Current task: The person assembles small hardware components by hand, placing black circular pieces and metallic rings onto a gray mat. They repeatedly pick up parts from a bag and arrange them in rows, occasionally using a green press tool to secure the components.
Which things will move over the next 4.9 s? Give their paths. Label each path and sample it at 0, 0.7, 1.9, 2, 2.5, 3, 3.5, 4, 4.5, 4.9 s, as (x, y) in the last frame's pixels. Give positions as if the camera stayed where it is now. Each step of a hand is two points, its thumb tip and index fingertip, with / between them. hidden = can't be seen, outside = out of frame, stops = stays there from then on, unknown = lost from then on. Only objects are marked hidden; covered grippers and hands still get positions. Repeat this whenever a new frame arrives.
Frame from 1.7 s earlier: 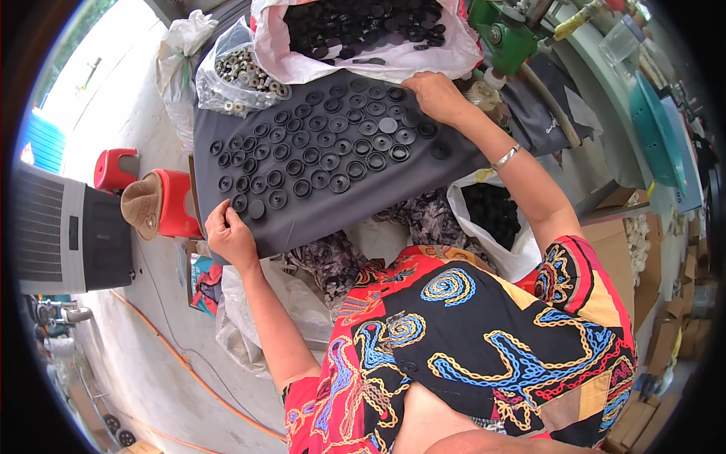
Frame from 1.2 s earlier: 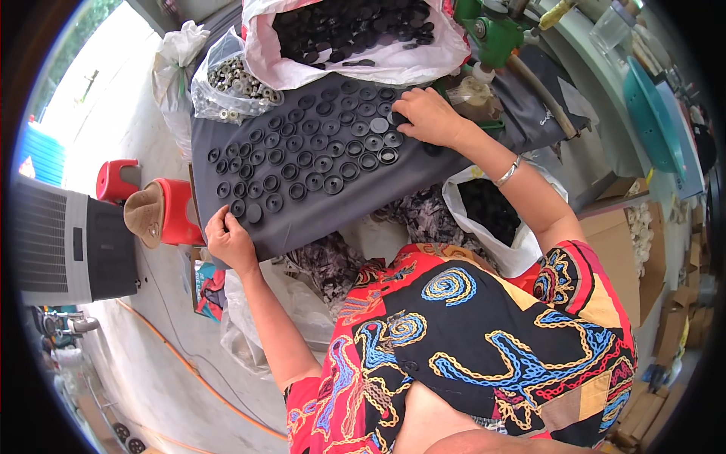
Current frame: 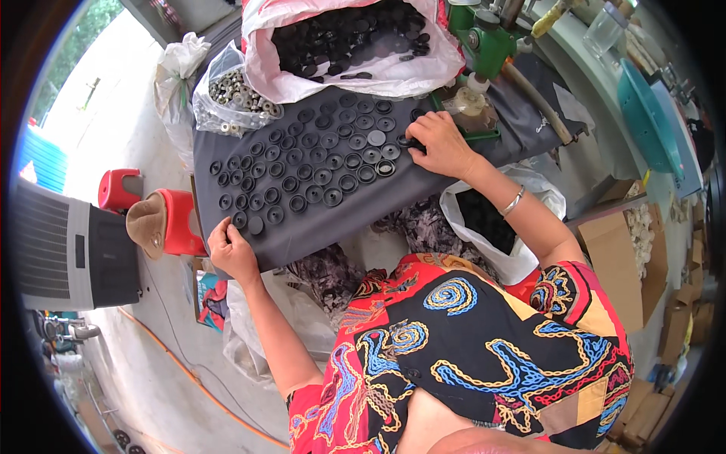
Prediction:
black round plastic cap: (377, 137) (378, 137) (410, 168) stops
black round plastic cap: hidden hidden hidden hidden hidden hidden hidden (379, 138) (423, 140) (406, 137)
right hand: (415, 149)/(415, 139) (380, 146)/(380, 131) (416, 171)/(414, 163) (401, 168)/(396, 160) (418, 148)/(410, 138) (397, 145)/(397, 146) (380, 144)/(382, 145) (381, 141)/(381, 141) (425, 147)/(423, 135) (408, 139)/(405, 132)

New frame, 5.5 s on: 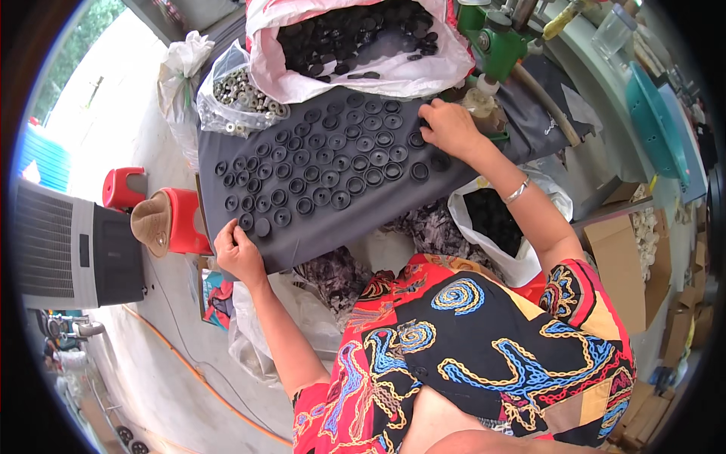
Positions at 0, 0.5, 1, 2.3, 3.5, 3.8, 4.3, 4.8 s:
handful of metal bearings: hidden hidden hidden hidden hidden hidden (251, 148) (271, 268)
left hand: (235, 230)/(235, 222) (235, 229)/(235, 221) (233, 229)/(232, 221) (251, 224)/(246, 219) (248, 223)/(244, 218) (248, 221)/(245, 217) (224, 230)/(227, 216) (256, 255)/(263, 234)
right hand: (425, 129)/(428, 119) (424, 128)/(421, 118) (424, 173)/(424, 163) (235, 95)/(242, 70) (240, 79)/(242, 75) (245, 57)/(247, 60) (236, 133)/(231, 135) (260, 283)/(251, 276)

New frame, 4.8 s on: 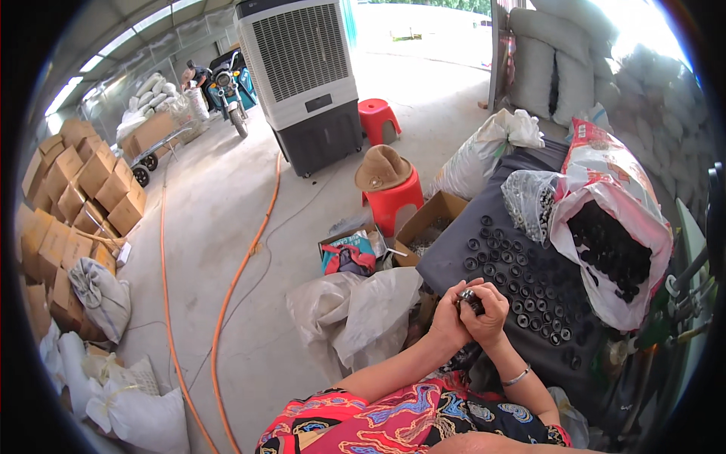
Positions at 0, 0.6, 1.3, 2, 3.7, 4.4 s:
handful of metal bearings: (468, 299) (467, 313) (476, 327) (481, 332) (427, 293) (431, 300)
left hand: (460, 282)/(479, 280) (464, 291)/(471, 295) (477, 301)/(485, 309) (479, 303)/(489, 316) (416, 272)/(428, 271) (421, 280)/(432, 279)
right hand: (467, 297)/(472, 289) (460, 312)/(467, 302) (487, 319)/(491, 315) (492, 319)/(488, 310) (470, 254)/(473, 249) (453, 314)/(451, 306)

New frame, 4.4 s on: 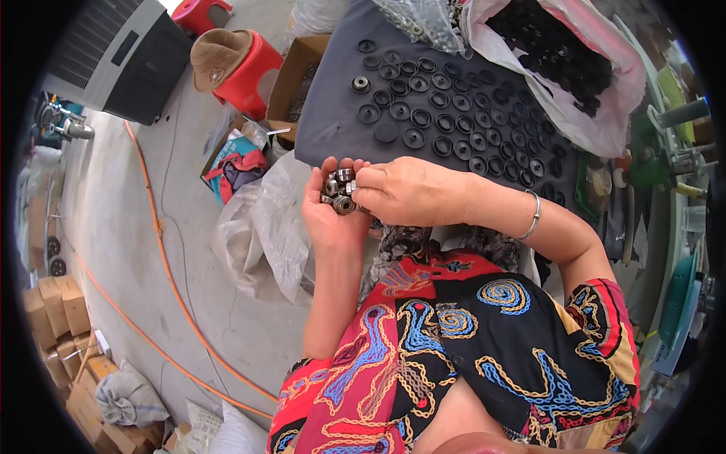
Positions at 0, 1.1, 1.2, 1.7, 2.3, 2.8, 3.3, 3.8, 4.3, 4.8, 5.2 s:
handful of metal bearings: (339, 191) (366, 182) (371, 188) (401, 207) (401, 214) (376, 204) (368, 203) (392, 213) (404, 214) (382, 200) (376, 200)
small metal bearing: hidden hidden hidden hidden (406, 185) (408, 110) (398, 109) stops
small metal bearing: hidden hidden hidden hidden hidden hidden hidden hidden (413, 189) (397, 89) (371, 43)
left hand: (313, 171)/(325, 163) (339, 163)/(357, 157) (347, 166)/(363, 160) (378, 173)/(397, 179) (396, 181)/(405, 190) (364, 176)/(381, 176) (344, 173)/(374, 168) (373, 175)/(393, 174) (394, 178)/(409, 186) (371, 168)/(388, 163) unknown
right hand: (378, 204)/(371, 196) (387, 117)/(381, 105) (381, 134)/(373, 120) (402, 202)/(390, 190) (412, 195)/(408, 180) (412, 117)/(405, 103) (403, 118)/(400, 104) (392, 195)/(394, 188) (413, 191)/(411, 185) (398, 101)/(394, 91) (373, 45)/(369, 40)

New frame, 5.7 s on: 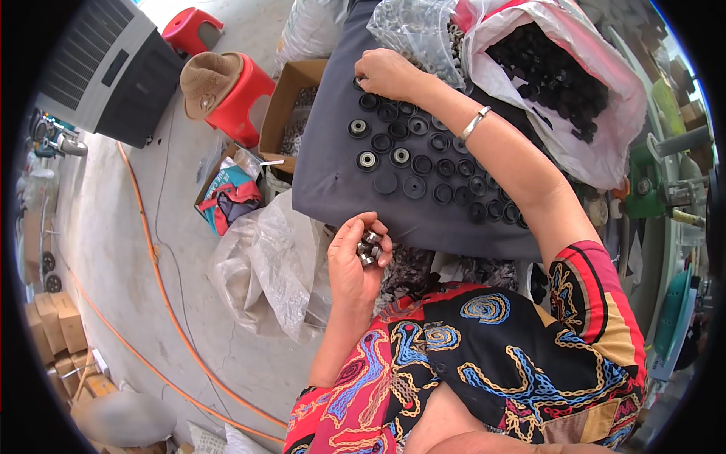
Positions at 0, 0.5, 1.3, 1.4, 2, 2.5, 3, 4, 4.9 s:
handful of metal bearings: (369, 247) (371, 240) (378, 242) (376, 242) (373, 244) (371, 240) (385, 242) (372, 241) (377, 242)
small metal bearing: hidden hidden (395, 109) (389, 108) (379, 105) (384, 105) (387, 110) stops
left hand: (352, 219)/(371, 214) (345, 211)/(374, 204) (364, 213)/(380, 204) (362, 213)/(377, 206) (360, 216)/(375, 209) (351, 212)/(373, 206) (366, 209)/(383, 211) (356, 211)/(374, 202) (357, 209)/(381, 204)
right hand: (365, 82)/(361, 75) (381, 202)/(371, 189) (395, 115)/(392, 101) (390, 114)/(388, 101) (387, 115)/(385, 107) (387, 112)/(388, 100) (398, 236)/(393, 228) (394, 95)/(392, 87) (404, 119)/(382, 102)

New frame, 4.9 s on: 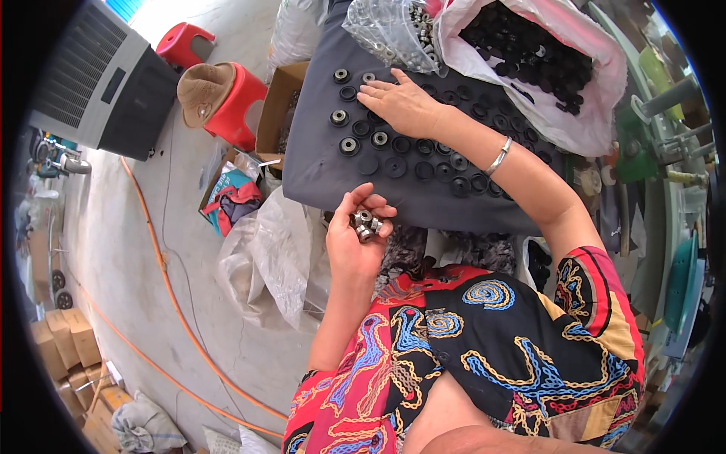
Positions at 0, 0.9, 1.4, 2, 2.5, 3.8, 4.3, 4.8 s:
handful of metal bearings: (365, 224) (380, 233) (387, 232) (367, 231) (373, 227) (370, 233) (370, 230) hidden
small metal bearing: hidden hidden (392, 204) (396, 107) stops
small metal bearing: hidden hidden hidden hidden hidden (391, 167) (398, 165) (405, 162)
left hand: (343, 194)/(365, 187) (348, 194)/(374, 192) (375, 196)/(392, 206) (353, 197)/(374, 201) (346, 191)/(378, 192) (348, 197)/(374, 195) (348, 193)/(375, 190) (431, 179)/(459, 188)
right hand: (384, 107)/(362, 94) (381, 226)/(375, 216) (396, 209)/(388, 196) (402, 112)/(399, 103) (400, 116)/(399, 111) (402, 168)/(401, 164) (398, 182)/(401, 177) (436, 233)/(436, 224)

